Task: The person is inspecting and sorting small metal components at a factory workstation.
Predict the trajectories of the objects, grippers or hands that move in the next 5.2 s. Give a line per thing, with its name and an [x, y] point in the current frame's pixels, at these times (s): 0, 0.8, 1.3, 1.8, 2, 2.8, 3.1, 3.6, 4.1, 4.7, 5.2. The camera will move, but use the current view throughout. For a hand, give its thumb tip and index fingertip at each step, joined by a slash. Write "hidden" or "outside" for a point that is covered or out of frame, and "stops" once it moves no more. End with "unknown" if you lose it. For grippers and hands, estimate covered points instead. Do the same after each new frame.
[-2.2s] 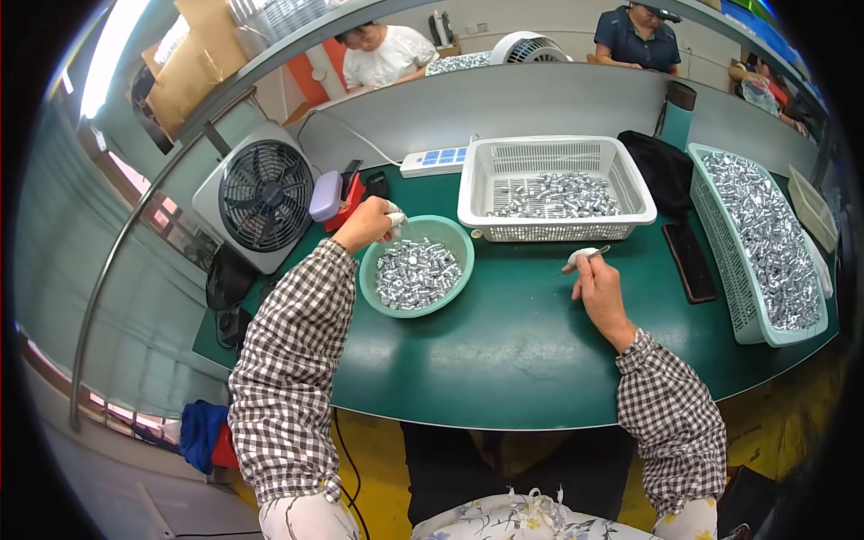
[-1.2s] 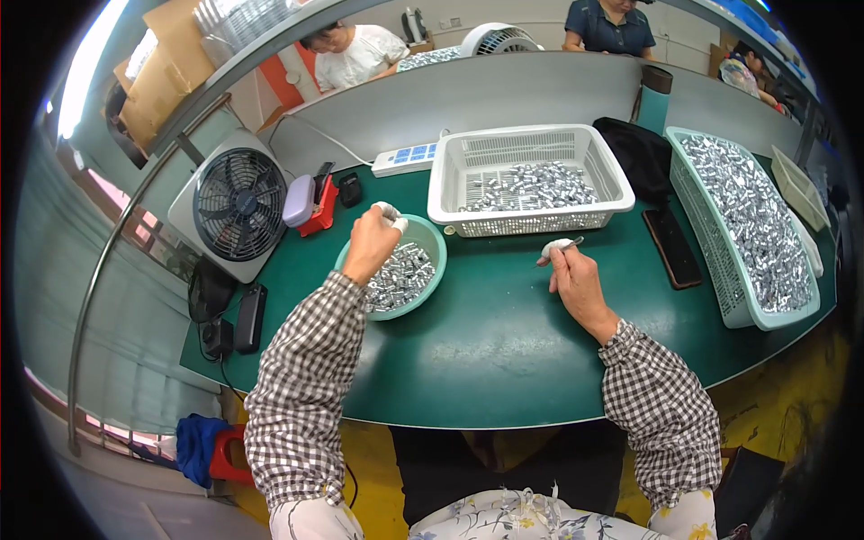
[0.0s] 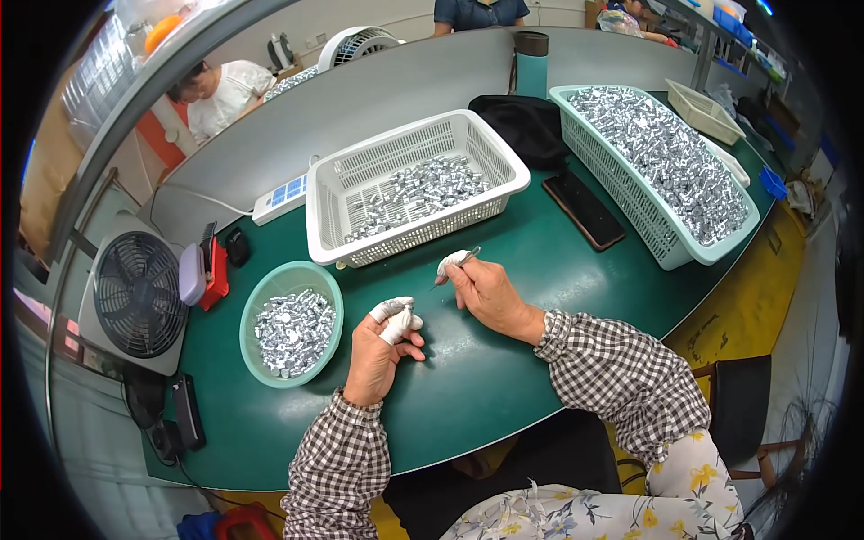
thin metal hand tool: [458, 266] [459, 264] [458, 265] [458, 279] [457, 288] [467, 308] [463, 309] [462, 309] [461, 323] [459, 295] [454, 316]
left hand: [405, 315]/[412, 304] [396, 314]/[403, 303] [396, 313]/[401, 301] [396, 310]/[402, 296] [396, 309]/[400, 295] [424, 314]/[414, 299] [427, 316]/[414, 302] [428, 316]/[414, 303] [427, 318]/[415, 302] [424, 317]/[413, 299] [408, 318]/[401, 299]
right hand: [449, 270]/[447, 277] [447, 273]/[450, 279] [448, 271]/[449, 279] [444, 289]/[444, 290] [442, 296]/[440, 292] [449, 309]/[443, 303] [447, 312]/[441, 305] [444, 314]/[442, 307] [443, 319]/[442, 313] [444, 308]/[442, 303] [438, 318]/[433, 309]

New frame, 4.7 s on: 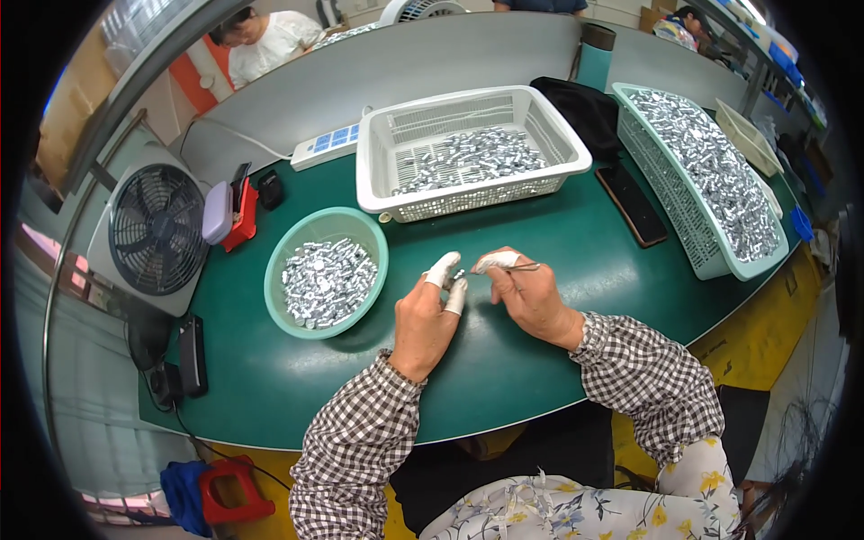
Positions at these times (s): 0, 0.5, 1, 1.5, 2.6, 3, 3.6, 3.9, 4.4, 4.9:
thin metal hand tool: [504, 269] [495, 290] [484, 305] hidden [468, 313] [475, 288] [477, 292] [483, 289] [460, 294] [471, 291]
small silver metal component: [458, 274] [440, 276] [446, 276] [447, 275] hidden hidden [441, 268] [446, 269] [450, 271] [462, 269]
left hand: [461, 287]/[454, 266] [445, 285]/[440, 265] [447, 286]/[446, 265] [445, 286]/[444, 267] [445, 285]/[445, 265] [441, 283]/[441, 262] [429, 265]/[456, 266] [433, 264]/[465, 266] [439, 265]/[463, 274] [451, 265]/[476, 274]
right hand: [486, 280]/[485, 274] [479, 289]/[475, 279] [472, 304]/[483, 298] unknown

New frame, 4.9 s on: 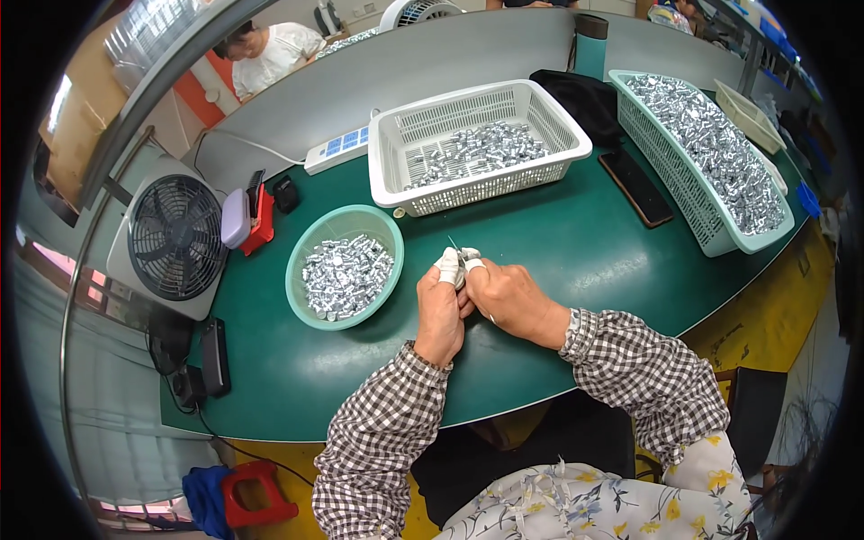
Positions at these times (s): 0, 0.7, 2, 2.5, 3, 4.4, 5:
thin metal hand tool: [470, 278] [482, 266] [484, 259] [463, 282] [463, 288] [471, 284] [461, 285]
left hand: [449, 253]/[473, 261] [439, 252]/[466, 258] [439, 250]/[470, 256] [441, 252]/[463, 258] [438, 255]/[460, 258] [432, 252]/[457, 255] [440, 253]/[464, 258]
right hand: [472, 292]/[483, 289] [467, 262]/[466, 286] [469, 262]/[467, 282] [474, 302]/[482, 300] [461, 295]/[475, 294] [463, 284]/[474, 290] [461, 298]/[476, 294]

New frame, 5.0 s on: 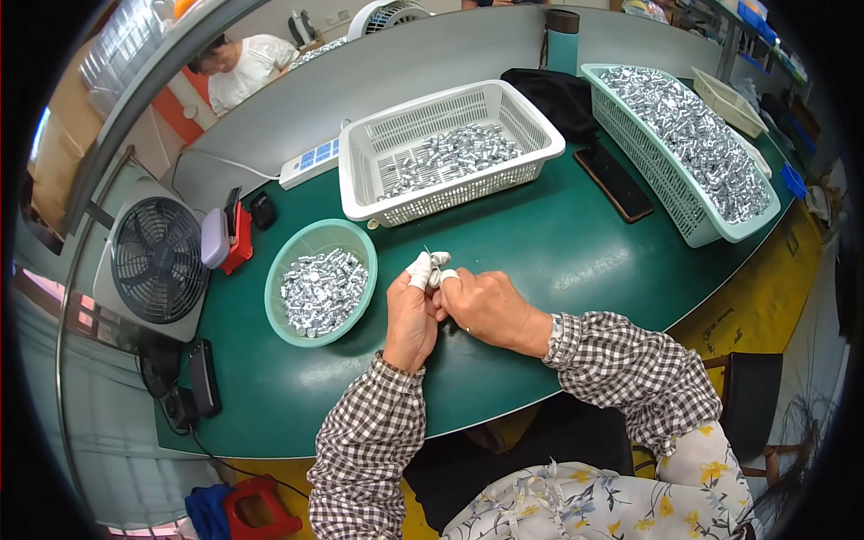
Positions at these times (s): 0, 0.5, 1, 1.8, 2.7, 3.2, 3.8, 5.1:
thin metal hand tool: [444, 289] [446, 293] [450, 289] [469, 279] [444, 276] [442, 243] [480, 201] [487, 256]
small silver metal component: [433, 261] [435, 261] [437, 260] [425, 257] [409, 259] [397, 257] hidden [421, 254]
left hand: [421, 258]/[446, 261] [423, 258]/[447, 261] [426, 256]/[449, 258] [418, 256]/[441, 252] [393, 252]/[420, 255] [386, 260]/[410, 253] [406, 268]/[409, 254] [412, 259]/[425, 246]
right hand: [446, 302]/[460, 297] [448, 299]/[463, 296] [451, 295]/[463, 292] [451, 266]/[449, 290] [433, 276]/[440, 273] [434, 244]/[428, 258] [476, 200]/[467, 226] [466, 257]/[460, 255]

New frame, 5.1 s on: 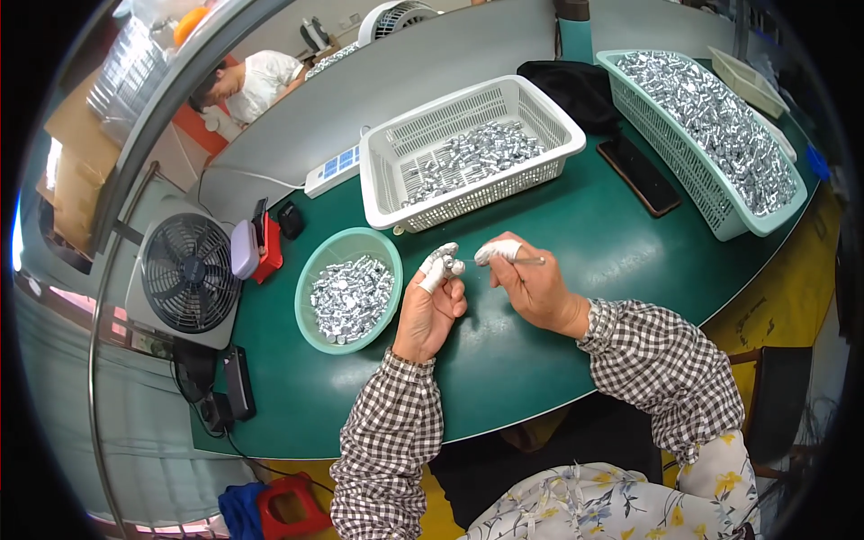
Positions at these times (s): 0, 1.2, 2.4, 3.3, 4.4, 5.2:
thin metal hand tool: [513, 261] [497, 269] [508, 235] [512, 209] [510, 258] [496, 253]
small silver metal component: [447, 259] [469, 269] [474, 269] hidden [459, 262] [466, 268]
left hand: [438, 265]/[452, 251] [459, 270]/[474, 268] [465, 270]/[480, 269] [470, 255]/[460, 250] [452, 266]/[465, 253] [455, 268]/[470, 269]
right hand: [491, 262]/[485, 260] [485, 273]/[482, 268] [497, 241]/[496, 254] [503, 210]/[499, 223] [492, 263]/[488, 263] [483, 263]/[484, 261]

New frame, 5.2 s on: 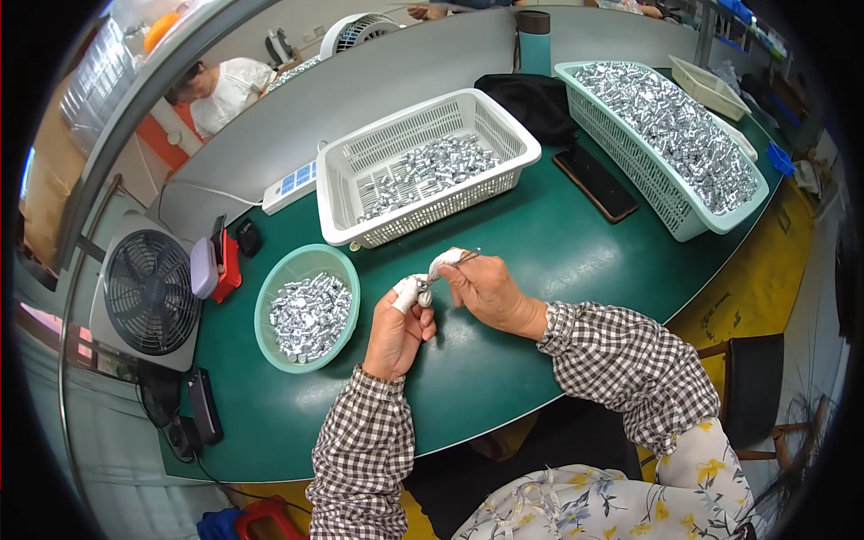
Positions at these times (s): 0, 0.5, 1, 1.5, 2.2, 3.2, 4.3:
thin metal hand tool: [452, 266] [457, 264] [478, 224] [475, 216] [535, 199] [538, 211] [470, 310]
small silver metal component: [423, 282] [426, 283] [404, 279] [401, 249] [397, 209] hidden hidden
left hand: [411, 283]/[426, 283] [414, 282]/[431, 283] [397, 278]/[413, 278] [412, 253]/[406, 252] [409, 226]/[400, 221] unknown
right hand: [439, 277]/[440, 274] [444, 276]/[446, 276] [462, 232]/[458, 250] [472, 213]/[467, 226] [526, 199]/[517, 210] [536, 197]/[528, 215] [467, 288]/[453, 316]

